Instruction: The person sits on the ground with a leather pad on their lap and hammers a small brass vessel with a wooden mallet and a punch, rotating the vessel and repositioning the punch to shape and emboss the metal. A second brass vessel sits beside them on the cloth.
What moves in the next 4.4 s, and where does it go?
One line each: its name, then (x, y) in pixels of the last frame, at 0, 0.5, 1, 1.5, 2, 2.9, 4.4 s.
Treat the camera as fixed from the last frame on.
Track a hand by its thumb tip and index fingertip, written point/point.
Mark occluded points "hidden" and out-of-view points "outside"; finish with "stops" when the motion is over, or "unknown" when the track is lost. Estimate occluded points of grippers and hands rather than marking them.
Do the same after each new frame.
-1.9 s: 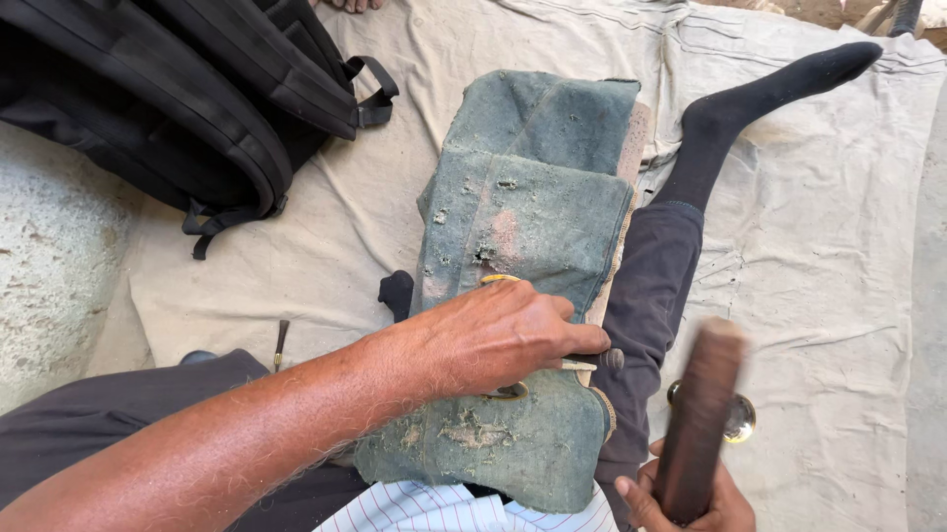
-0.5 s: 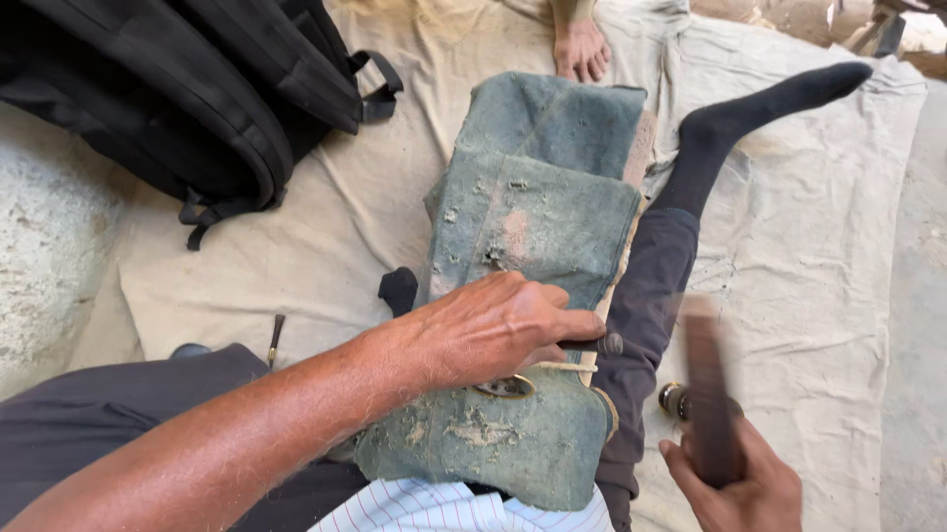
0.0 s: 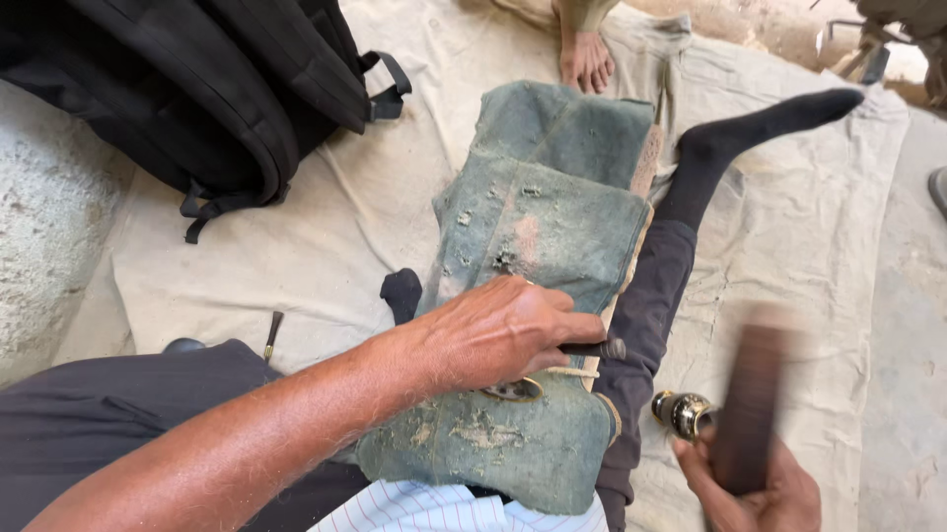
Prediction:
wooden mallet stick: (750, 406) (799, 392) (745, 384) (711, 366) (719, 346) (733, 306) (665, 270)
dark metal punch: (595, 349) (595, 345) (595, 339) (581, 339) (582, 330) (565, 318) (526, 316)
left hand: (560, 377)/(602, 339) (564, 370)/(606, 332) (565, 364)/(600, 326) (570, 361)/(599, 318) (564, 360)/(587, 318) (554, 352)/(567, 308) (536, 342)/(529, 310)
right hand: (695, 435)/(725, 420) (708, 439)/(733, 430) (703, 437)/(729, 412) (721, 439)/(737, 405) (716, 403)/(746, 382) (703, 364)/(745, 347) (671, 338)/(711, 322)

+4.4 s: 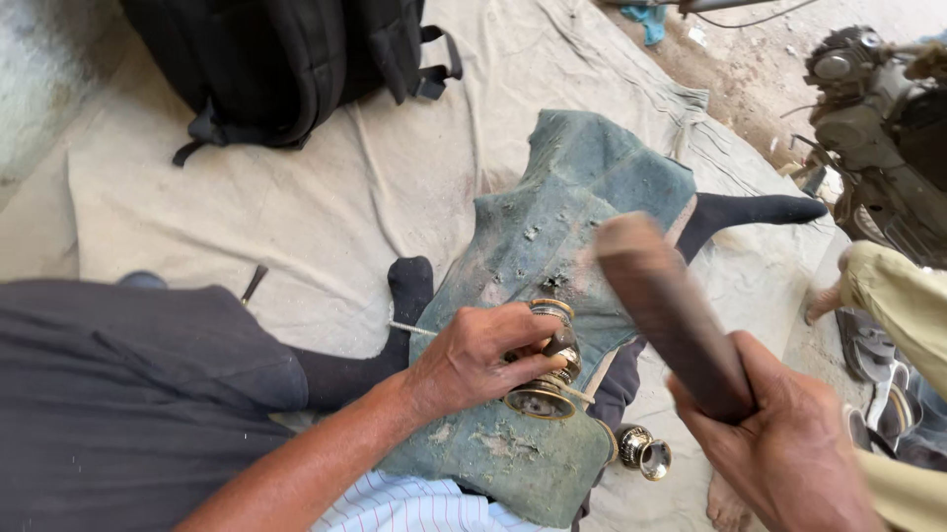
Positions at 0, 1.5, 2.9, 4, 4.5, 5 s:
wooden mallet stick: (681, 325) (630, 374) (642, 463) (677, 466) (670, 450) (699, 434)
dark metal punch: (556, 340) hidden (611, 398) (612, 389) (607, 382) (610, 374)
left hand: (560, 366)/(560, 335) (512, 411)/(525, 387) (583, 383)/(609, 387) (583, 375)/(617, 378) (573, 381)/(608, 371) (574, 386)/(615, 367)
right hand: (674, 386)/(710, 380) (581, 411)/(577, 371) (584, 491)/(605, 469) (618, 473)/(642, 457) (620, 472)/(641, 455) (635, 453)/(662, 438)

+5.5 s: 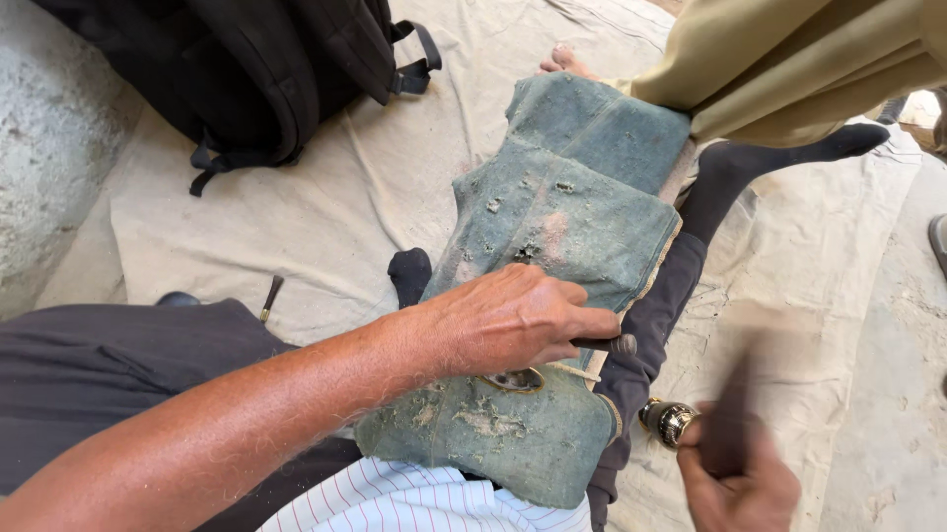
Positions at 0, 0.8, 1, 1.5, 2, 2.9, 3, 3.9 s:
wooden mallet stick: (740, 399) (690, 361) (689, 360) (739, 362) (815, 343) (698, 347) (716, 323) (686, 329)
dark metal punch: (605, 343) (599, 342) (597, 339) (595, 331) (589, 324) (564, 322) (566, 320) (540, 315)
left hand: (572, 366)/(599, 333) (574, 364)/(613, 328) (570, 359)/(610, 319) (565, 359)/(598, 322) (568, 348)/(599, 311) (566, 341)/(568, 310) (564, 342)/(568, 308) (549, 336)/(551, 292)
right hand: (678, 433)/(700, 408) (695, 423)/(715, 384) (700, 422)/(716, 383) (711, 402)/(739, 372) (728, 386)/(755, 362) (760, 391)/(773, 343) (763, 398)/(774, 339) (777, 398)/(761, 329)

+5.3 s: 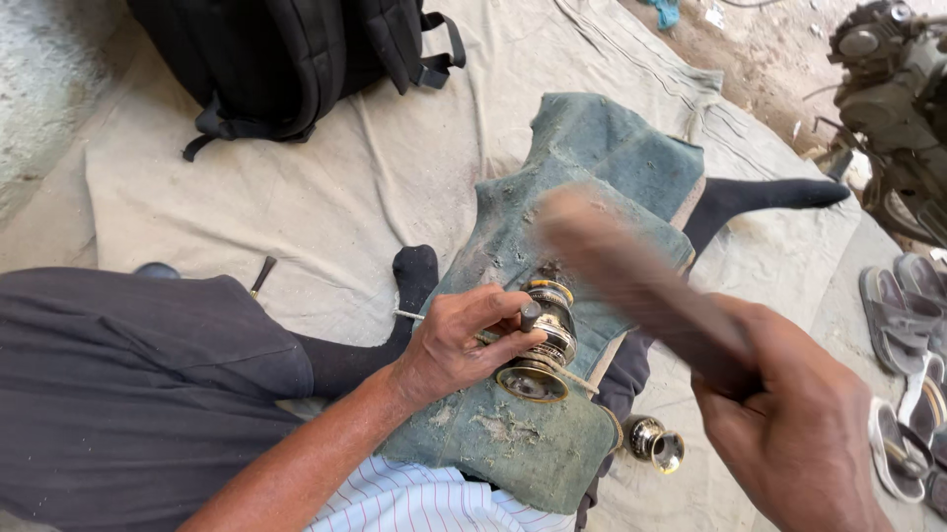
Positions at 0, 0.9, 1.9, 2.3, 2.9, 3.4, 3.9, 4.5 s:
wooden mallet stick: (658, 299) (607, 341) (606, 450) (617, 444) (638, 438) (692, 450) (725, 452) (656, 417)
dark metal punch: (528, 315) (549, 334) (606, 386) (604, 378) (604, 373) (604, 372) (605, 368) (601, 360)
left hand: (537, 344)/(529, 314) (547, 356)/(566, 326) (573, 372)/(601, 373) (574, 360)/(606, 365) (566, 355)/(612, 359) (571, 357)/(612, 357) (569, 360)/(613, 353) (571, 362)/(614, 347)
right hand: (703, 372)/(711, 299) (567, 400)/(571, 353) (562, 503)/(585, 485) (583, 495)/(603, 488) (598, 486)/(619, 474) (623, 465)/(638, 465) (646, 450)/(665, 450) (639, 475)/(659, 460)

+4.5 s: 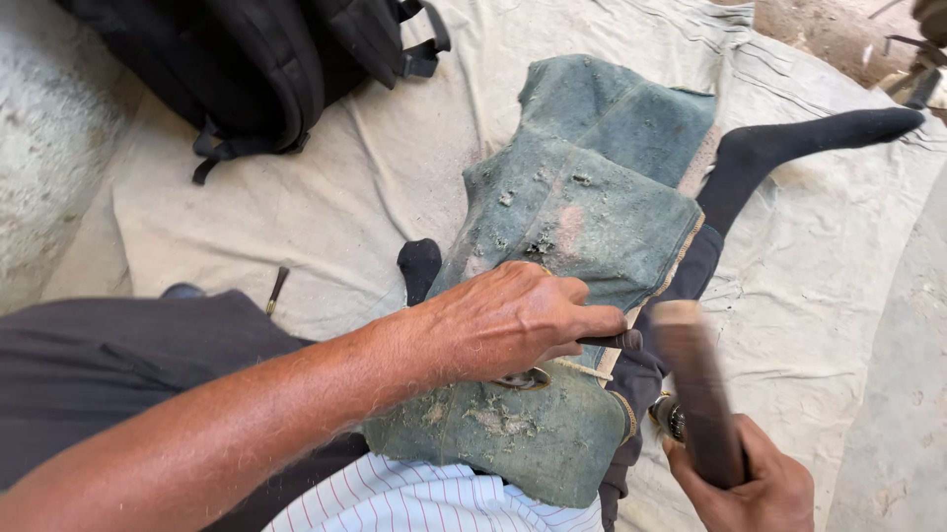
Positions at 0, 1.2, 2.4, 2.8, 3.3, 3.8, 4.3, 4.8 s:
wooden mallet stick: (700, 396) (808, 373) (917, 333) (755, 317) (771, 298) (707, 323) (683, 327) (660, 306)
dark metal punch: (610, 340) (602, 332) (582, 314) (571, 304) (564, 304) (549, 305) (538, 312) (531, 308)
left hand: (577, 345)/(622, 324) (577, 348)/(618, 315) (571, 338)/(584, 295) (566, 338)/(576, 294) (562, 330)/(570, 287) (554, 329)/(552, 298) (550, 327)/(542, 297) (544, 330)/(532, 303)
right hand: (684, 459)/(706, 442) (723, 406)/(750, 396) (752, 400)/(789, 383) (746, 381)/(790, 344) (744, 376)/(786, 346) (759, 404)/(776, 347) (766, 397)/(764, 333) (748, 373)/(740, 289)

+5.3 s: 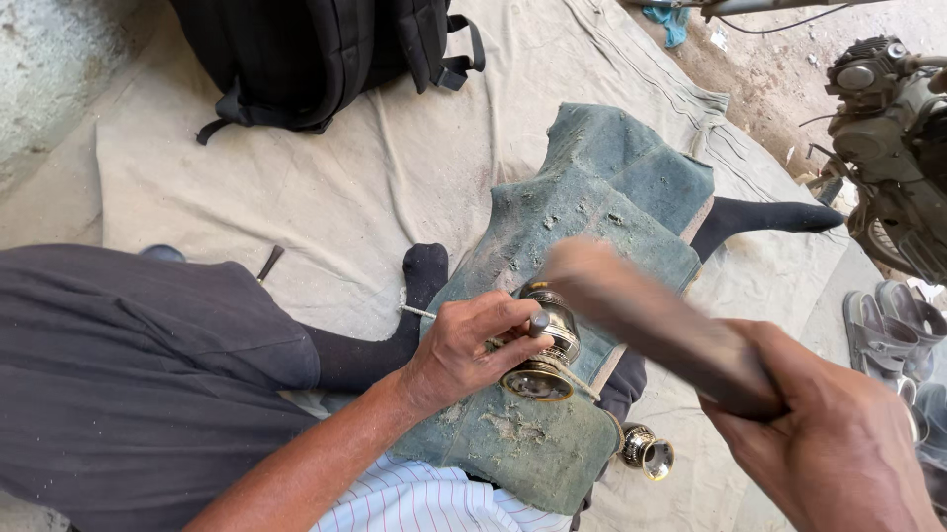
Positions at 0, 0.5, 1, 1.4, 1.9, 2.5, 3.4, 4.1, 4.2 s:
wooden mallet stick: (669, 330) (695, 295) (683, 357) (755, 417) (719, 399) (706, 371) (705, 349) (752, 332) (675, 358)
dark metal punch: (537, 322) (525, 317) (497, 257) (591, 317) (598, 351) (590, 331) (587, 328) stops
left hand: (547, 346)/(539, 321) (538, 338)/(528, 309) (512, 277)/(507, 258) (575, 351)/(595, 300) (575, 378)/(611, 342) (576, 364)/(600, 323) (569, 356)/(590, 319) (568, 358)/(590, 317) (570, 353)/(588, 309)
right hand: (715, 406)/(727, 327) (703, 378)/(735, 335) (637, 404)/(654, 387) (648, 441)/(673, 428) (661, 451)/(679, 421) (689, 441)/(699, 408) (697, 434)/(705, 389) (706, 417)/(709, 379) (705, 417)/(702, 379)

